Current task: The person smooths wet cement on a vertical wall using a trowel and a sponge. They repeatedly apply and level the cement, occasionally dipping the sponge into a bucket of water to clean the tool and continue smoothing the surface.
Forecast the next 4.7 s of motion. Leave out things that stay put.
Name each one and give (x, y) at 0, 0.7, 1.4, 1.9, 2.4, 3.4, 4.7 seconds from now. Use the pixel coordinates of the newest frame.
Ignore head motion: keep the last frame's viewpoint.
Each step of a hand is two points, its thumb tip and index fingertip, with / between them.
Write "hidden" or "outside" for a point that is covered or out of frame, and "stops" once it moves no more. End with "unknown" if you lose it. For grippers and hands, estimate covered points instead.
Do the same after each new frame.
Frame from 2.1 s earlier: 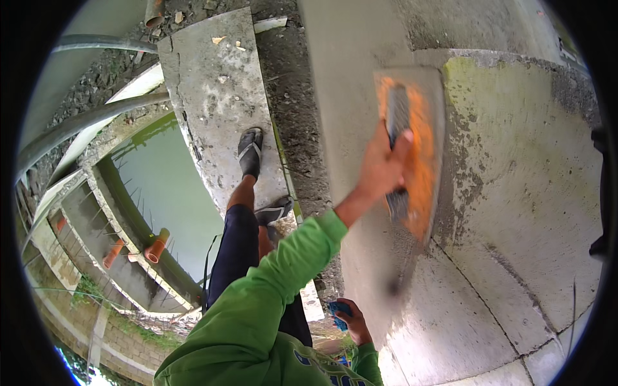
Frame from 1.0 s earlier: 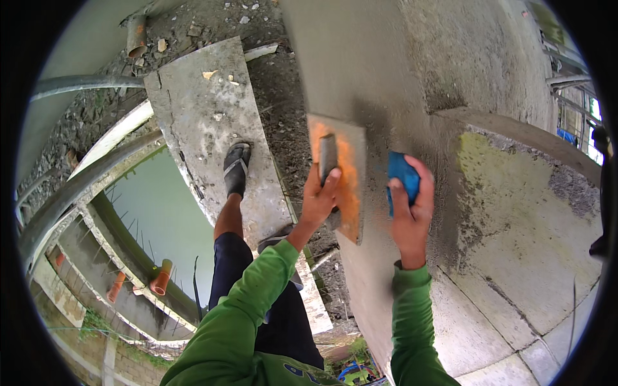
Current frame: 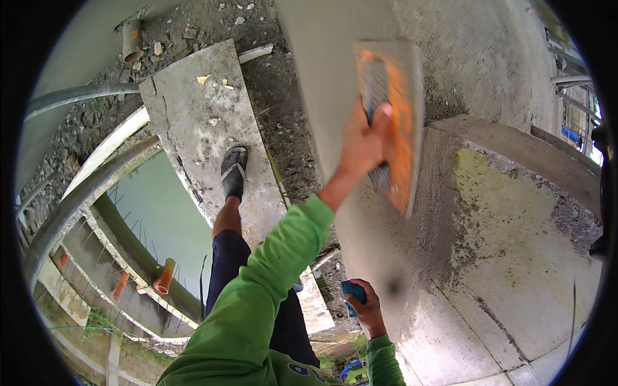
orange plastering float trowel: (391, 121) (376, 162) (364, 139) (374, 180) (379, 209) (381, 219) (357, 182)
blue sponge: (353, 296) (344, 251) (349, 300) (345, 295) (338, 307) (340, 314) (314, 260)
left hand: (387, 110)/(380, 106) (376, 164)/(371, 157) (363, 120)/(354, 125) (369, 157)/(363, 162) (375, 195)/(370, 195) (379, 205)/(373, 208) (349, 168)/(347, 171)
right hand: (347, 296)/(352, 282) (336, 258)/(344, 230) (342, 302)/(348, 285) (338, 297)/(344, 281) (332, 307)/(336, 295) (332, 315)/(335, 303) (308, 258)/(313, 247)

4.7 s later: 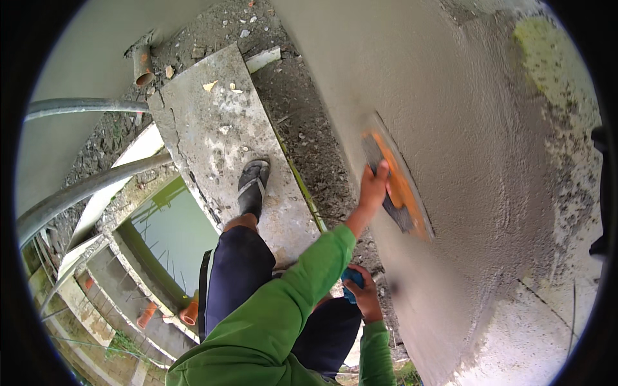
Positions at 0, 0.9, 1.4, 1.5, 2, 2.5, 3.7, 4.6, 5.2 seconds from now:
orange plastering float trowel: (398, 179) (388, 158) (398, 146) (371, 140) (376, 155) (400, 200) (398, 153) (398, 181) (379, 133)
blue sponge: (352, 284) (327, 209) (331, 216) (328, 218) (323, 222) hidden (333, 224) (338, 234) (333, 228)
left hand: (387, 160)/(385, 167) (385, 139)/(381, 130) (395, 131)/(389, 121) (363, 119)/(361, 121) (370, 137)/(368, 135) (397, 192)/(395, 186) (392, 136)/(388, 138) (398, 172)/(400, 166) (376, 117)/(376, 121)
right hand: (345, 282)/(351, 269) (322, 215)/(325, 201) (326, 224)/(332, 211) (322, 227)/(327, 213) (319, 230)/(323, 217) (320, 225)/(324, 211) (328, 230)/(331, 218) (332, 236)/(334, 226) (327, 230)/(331, 221)

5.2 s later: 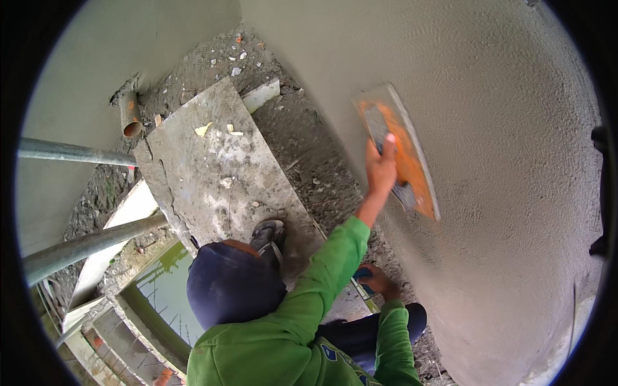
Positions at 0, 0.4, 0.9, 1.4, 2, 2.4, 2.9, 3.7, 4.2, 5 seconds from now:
orange plastering float trowel: (398, 154) (400, 171) (392, 169) (397, 184) (443, 224) (322, 184) (334, 201) (384, 185) (390, 207) (426, 203)
blue sponge: (363, 276) (361, 275) (358, 274) (361, 280) (357, 292) (353, 302) (365, 289) (377, 295) (366, 298) (364, 294)
left hand: (390, 136)/(389, 142) (385, 155)/(389, 162) (375, 153)/(379, 162) (375, 165)/(378, 169) (433, 214)/(432, 213) (311, 172)/(307, 171) (325, 191)/(325, 194) (388, 186)/(378, 175) (390, 211)/(381, 196) (419, 212)/(407, 198)
right hand: (357, 281)/(358, 269) (351, 277)/(352, 264) (352, 281)/(352, 268) (351, 282)/(351, 268) (354, 313)/(354, 298) (351, 304)/(346, 291) (370, 281)/(368, 273) (373, 299)/(374, 289) (363, 302)/(362, 292) (361, 300)/(361, 290)

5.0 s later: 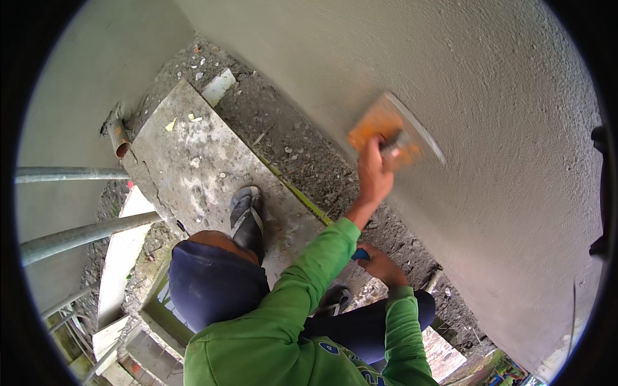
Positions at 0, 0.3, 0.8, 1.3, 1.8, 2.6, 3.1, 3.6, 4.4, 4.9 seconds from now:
orange plastering float trowel: (394, 133) (323, 99) (328, 108) (332, 108) (326, 108) (382, 149) (381, 139) (313, 114) (418, 231) (324, 139)
blue sponge: (360, 255) (361, 258) (358, 258) (356, 255) (352, 254) (355, 251) (361, 256) (356, 255) (443, 270) (456, 294)
left hand: (388, 144)/(372, 133) (332, 108)/(321, 100) (336, 117)/(326, 108) (338, 119)/(327, 111) (335, 119)/(324, 112) (372, 160)/(370, 146) (365, 150)/(361, 141) (315, 117)/(308, 107) (412, 230)/(410, 224) (326, 144)/(312, 137)
right hand: (357, 262)/(356, 251) (359, 265)/(357, 255) (357, 265)/(355, 255) (354, 262)/(351, 252) (350, 262)/(348, 251) (352, 258)/(349, 248) (355, 262)/(354, 249) (353, 264)/(352, 253) (438, 268)/(450, 258) (453, 291)/(464, 283)

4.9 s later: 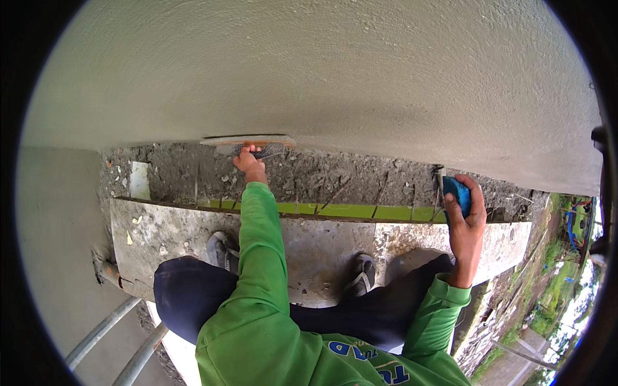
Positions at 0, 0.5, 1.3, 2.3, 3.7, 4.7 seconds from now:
orange plastering float trowel: (249, 144) (376, 155) (204, 74) (150, 91) (302, 51) (388, 111)
blue sponge: (457, 197) (465, 217) (355, 177) (343, 209) hidden hidden
left hand: (252, 146)/(240, 149) (376, 160)/(362, 155) (215, 88)/(208, 89) (153, 98)/(153, 97) (290, 75)/(264, 67) (386, 135)/(366, 118)
right hand: (450, 196)/(457, 178) (458, 216)/(466, 202) (356, 186)/(349, 174) (347, 216)/(339, 209) (350, 215)/(342, 206) (338, 252)/(333, 242)

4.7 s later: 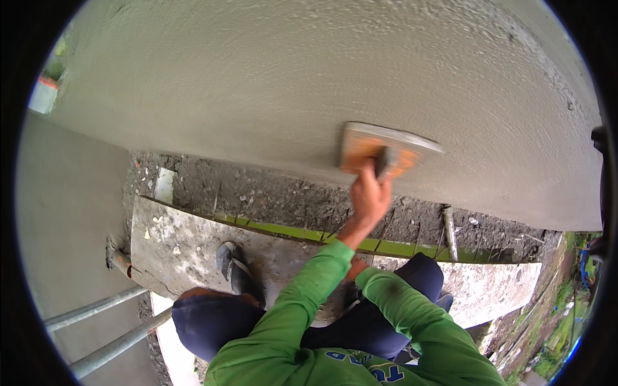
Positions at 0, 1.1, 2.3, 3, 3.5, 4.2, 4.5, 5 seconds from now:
orange plastering float trowel: (386, 152) (296, 213) (154, 152) (100, 116) (97, 105) (76, 120) (120, 86) (101, 99)
blue sponge: hidden (289, 222) (294, 173) (345, 218) (342, 236) (353, 260) (340, 261) (333, 262)
left hand: (383, 174)/(367, 157) (300, 214)/(303, 219) (152, 157)/(147, 156) (95, 115)/(99, 114) (88, 111)/(91, 109) (76, 109)/(80, 112) (114, 97)/(120, 93) (100, 100)/(103, 98)
right hand: (335, 277)/(333, 267) (278, 214)/(286, 221) (282, 178)/(283, 173) (336, 221)/(338, 216) (333, 240)/(335, 235) (349, 263)/(353, 258) (331, 267)/(337, 261) (325, 266)/(332, 262)

